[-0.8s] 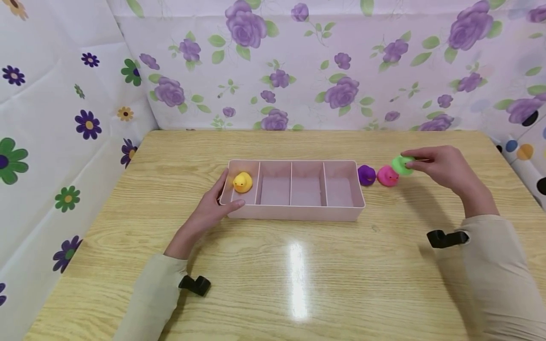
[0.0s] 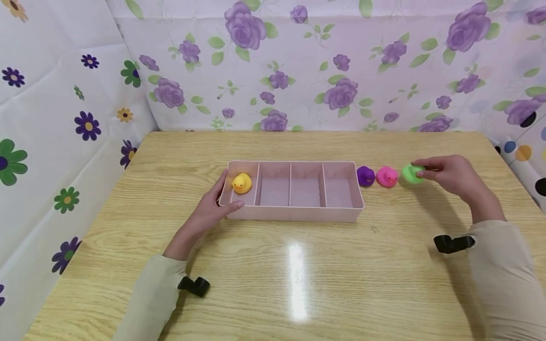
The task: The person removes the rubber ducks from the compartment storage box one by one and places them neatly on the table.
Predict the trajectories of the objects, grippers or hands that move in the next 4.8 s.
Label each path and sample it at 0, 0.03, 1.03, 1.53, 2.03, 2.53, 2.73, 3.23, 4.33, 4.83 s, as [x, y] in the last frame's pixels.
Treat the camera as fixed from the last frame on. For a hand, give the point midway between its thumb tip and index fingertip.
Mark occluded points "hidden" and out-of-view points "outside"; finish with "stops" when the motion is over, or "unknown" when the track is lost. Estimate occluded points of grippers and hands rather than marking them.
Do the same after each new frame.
right hand: [407, 168] [407, 168] [404, 173] [408, 159] [387, 163] [369, 164] [361, 164] [342, 165] [308, 166] [291, 166]

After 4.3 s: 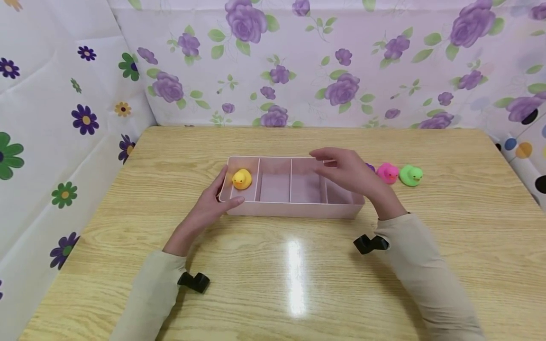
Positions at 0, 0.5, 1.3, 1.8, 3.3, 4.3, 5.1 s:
right hand: [309, 162] [292, 163] [263, 164] [250, 166] [234, 178] [234, 181] [233, 183]

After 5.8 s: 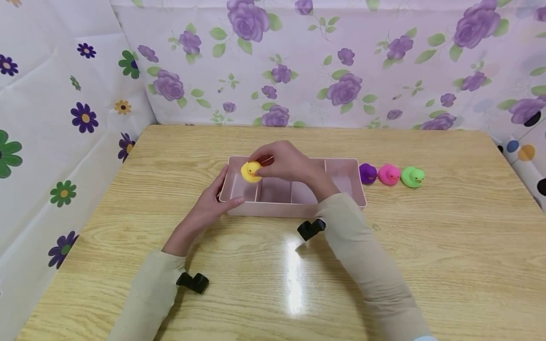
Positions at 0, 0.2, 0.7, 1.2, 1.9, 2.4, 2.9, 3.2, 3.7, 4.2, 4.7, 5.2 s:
yellow rubber duck: [251, 171] [256, 170] [274, 172] [291, 171] [315, 168] [332, 168] [350, 166] [358, 168] [376, 167] [397, 165] [416, 163] [431, 162]
right hand: [249, 169] [254, 167] [272, 169] [289, 168] [312, 164] [330, 164] [347, 163] [355, 163] [373, 162] [394, 160] [413, 158] [428, 157]

